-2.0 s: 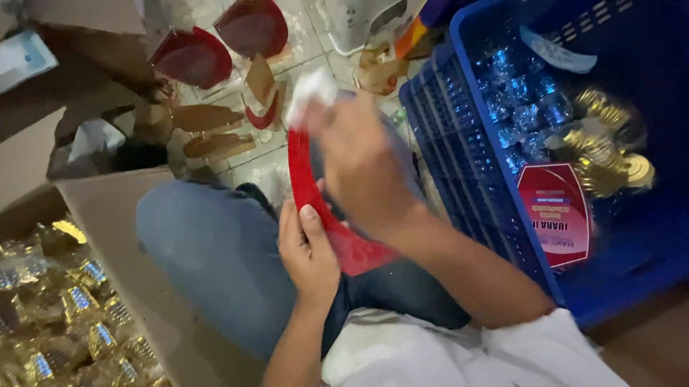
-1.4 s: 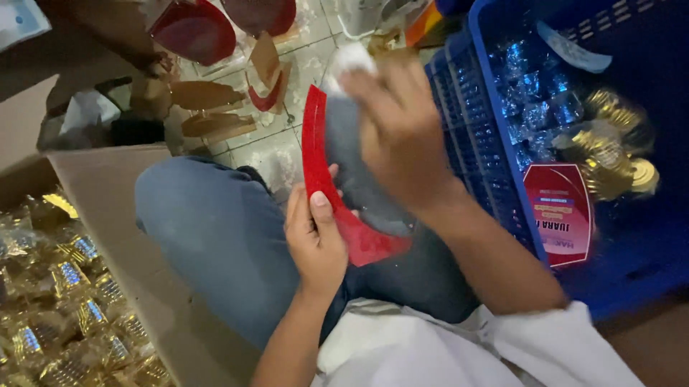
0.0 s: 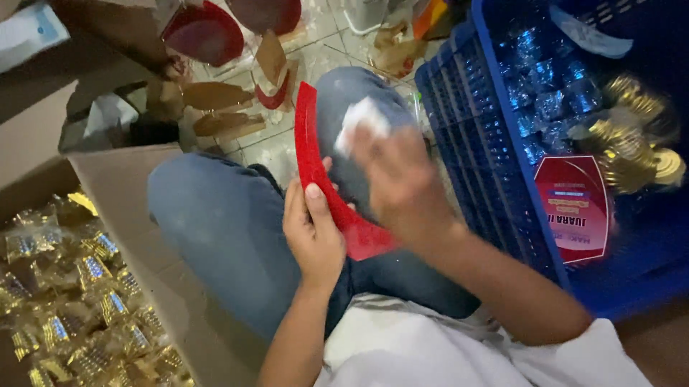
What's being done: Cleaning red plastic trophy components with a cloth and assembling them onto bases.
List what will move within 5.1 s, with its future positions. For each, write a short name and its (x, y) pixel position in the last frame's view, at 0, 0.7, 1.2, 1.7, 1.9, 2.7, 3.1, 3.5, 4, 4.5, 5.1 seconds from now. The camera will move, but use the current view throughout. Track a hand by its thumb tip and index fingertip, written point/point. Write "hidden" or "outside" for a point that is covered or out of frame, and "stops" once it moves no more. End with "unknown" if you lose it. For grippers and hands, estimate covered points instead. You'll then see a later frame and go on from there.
clear acrylic plaque with red curved edge: (321, 181) (70, 188) outside (61, 252) (41, 267) (42, 253) outside (41, 232) (11, 222) (37, 209) (35, 207)
crumpled white tissue: (363, 123) (379, 215) (376, 198) outside outside outside (95, 190) (200, 150) (256, 157) (242, 154) (263, 151)
left hand: (315, 191)/(328, 166) (36, 229)/(67, 140) outside (40, 309)/(53, 212) (23, 327)/(56, 222) (34, 304)/(63, 214) outside/(14, 217) (24, 266)/(45, 183) outside/(58, 195) outside/(70, 184) outside/(79, 180)
right hand: (379, 164)/(356, 138) (406, 235)/(384, 227) (392, 199)/(382, 193) outside outside outside outside/(61, 164) outside/(208, 123) outside/(255, 126) (315, 1)/(236, 120) (314, 13)/(244, 121)

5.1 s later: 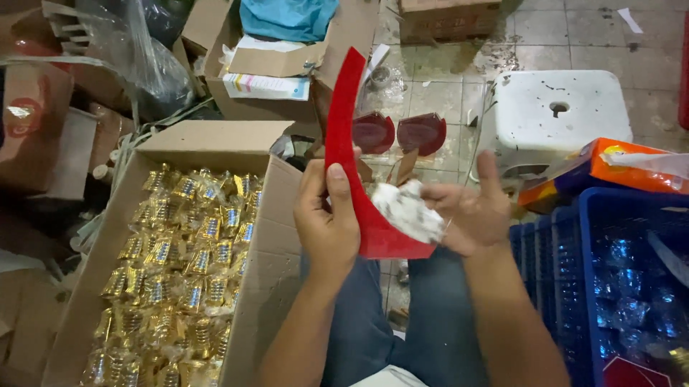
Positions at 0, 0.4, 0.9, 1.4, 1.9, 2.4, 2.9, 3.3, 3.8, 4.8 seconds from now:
clear acrylic plaque with red curved edge: (348, 168) (347, 163) (330, 170) (345, 162) (351, 153) (372, 142) (399, 136) (398, 136) (381, 132) (379, 132)
crumpled white tissue: (408, 211) (384, 159) (445, 176) (415, 78) (466, 173) (499, 224) (489, 194) (500, 196) (511, 196) (507, 200)
left hand: (338, 163)/(363, 167) (335, 170)/(352, 175) (318, 171)/(340, 174) (329, 166)/(348, 176) (336, 150)/(354, 157) (363, 137)/(378, 140) (389, 141)/(397, 141) (387, 140)/(397, 140) (373, 142)/(386, 144) (371, 141)/(380, 141)
right hand: (491, 154)/(413, 187) (488, 119)/(400, 131) (507, 154)/(466, 154) (430, 113)/(410, 85) (458, 200)/(438, 185) (511, 227)/(510, 212) (508, 204)/(507, 184) (512, 198)/(510, 177) (502, 193)/(502, 170) (502, 187)/(493, 184)

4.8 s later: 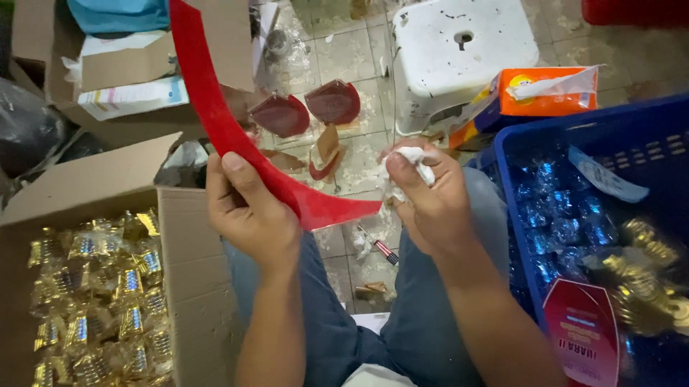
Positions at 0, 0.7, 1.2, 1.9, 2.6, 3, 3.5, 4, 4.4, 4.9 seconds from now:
clear acrylic plaque with red curved edge: (239, 140) outside (25, 147) outside outside (0, 149) (124, 143) (133, 136) (97, 133) (81, 124)
crumpled white tissue: (407, 170) (401, 162) (309, 170) (290, 184) (328, 133) (292, 180) (232, 125) outside (265, 200) (364, 151)
left hand: (228, 156)/(249, 148) outside/(30, 124) (18, 189)/(62, 142) outside/(40, 171) outside outside/(40, 134) (108, 170)/(145, 164) (118, 156)/(157, 142) (82, 151)/(130, 155) (56, 146)/(100, 134)
right hand: (397, 159)/(390, 156) (408, 157)/(393, 142) (331, 165)/(298, 128) (331, 95)/(225, 119) (325, 107)/(315, 91) (318, 104)/(238, 124) (356, 11)/(204, 67) outside (277, 249)/(230, 234) (362, 144)/(340, 115)

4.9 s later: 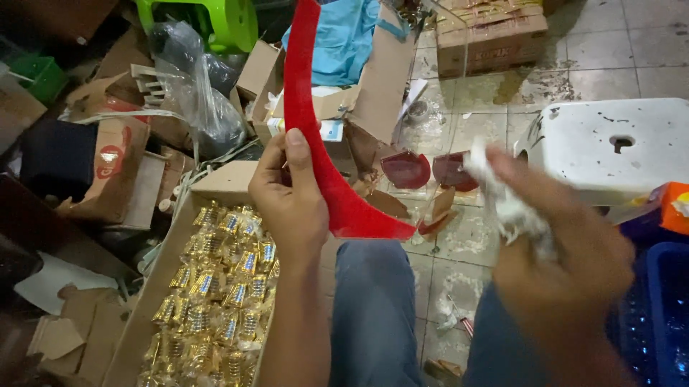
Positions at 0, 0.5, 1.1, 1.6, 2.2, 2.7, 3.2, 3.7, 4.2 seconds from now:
clear acrylic plaque with red curved edge: (309, 129) (328, 125) (359, 135) (307, 118) (268, 91) (480, 124) (538, 151) (535, 151) (533, 149)
crumpled white tissue: (508, 202) (344, 127) (370, 88) (457, 181) (468, 216) (447, 269) (488, 264) (487, 253) (481, 267)
left hand: (295, 139)/(312, 137) (315, 159)/(332, 163) (325, 167)/(339, 170) (283, 136)/(302, 137) (233, 96)/(264, 112) (416, 96)/(422, 105) (487, 157)/(492, 164) (496, 168)/(499, 177) (500, 169)/(502, 178)
right hand: (503, 197)/(500, 168) (363, 167)/(337, 114) (383, 146)/(382, 129) (470, 209)/(446, 162) (489, 227)/(465, 190) (473, 285)/(455, 271) (510, 282)/(496, 267) (503, 265)/(481, 246) (500, 283)/(474, 254)

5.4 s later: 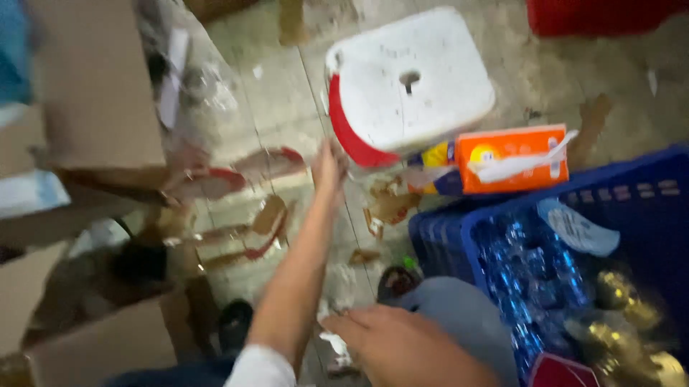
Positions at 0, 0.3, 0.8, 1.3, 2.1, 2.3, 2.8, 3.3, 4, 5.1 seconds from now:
crumpled white tissue: (336, 344) (334, 333) (287, 350) (310, 354) (350, 254) (330, 212) (339, 238) (349, 229) (301, 275) (324, 230)
red and clear trophy with brown backing paper and base: (268, 224) (268, 224) (268, 224) (268, 224) (268, 224) (268, 224) (334, 249) (323, 270) (314, 277) (339, 268)
left hand: (321, 144)/(337, 140) (312, 252)/(323, 238) (243, 379)/(245, 348) outside (338, 375)/(349, 367) (352, 374)/(368, 357) (279, 300)/(214, 277) outside (279, 329)/(307, 343) (303, 353)/(289, 293)
right hand: (364, 357)/(326, 324) (345, 346)/(321, 318) (274, 351)/(300, 279) (324, 331)/(319, 298) (346, 256)/(344, 252) (321, 238)/(301, 209) (320, 250)/(317, 237) (307, 221)/(286, 201) (265, 265)/(240, 239) (299, 223)/(308, 215)

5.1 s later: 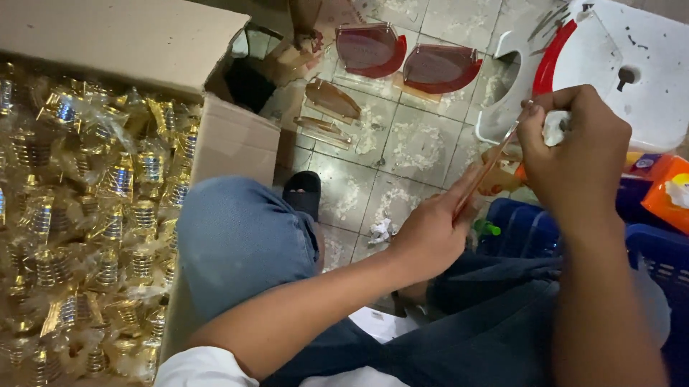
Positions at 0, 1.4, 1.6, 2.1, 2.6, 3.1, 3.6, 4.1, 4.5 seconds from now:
crumpled white tissue: (556, 127) (543, 158) (530, 159) (567, 148) (489, 169) (442, 177) (461, 168) stops
red and clear trophy with brown backing paper and base: (487, 172) (441, 176) (439, 172) (449, 152) (416, 112) (420, 115) (431, 120) (424, 114) (435, 112)
left hand: (477, 207)/(481, 160) (430, 172)/(423, 195) (430, 169)/(423, 183) (446, 149)/(433, 175) (418, 98)/(416, 101) (425, 119)/(426, 108) (427, 126)/(431, 120) (425, 122)/(433, 123) (440, 128)/(444, 127)
right hand: (532, 109)/(553, 107) (543, 134)/(539, 128) (521, 141)/(527, 126) (542, 120)/(556, 94) (458, 159)/(463, 142) (431, 157)/(436, 154) (445, 156)/(448, 156) (430, 148)/(437, 139) (442, 146)/(445, 148)

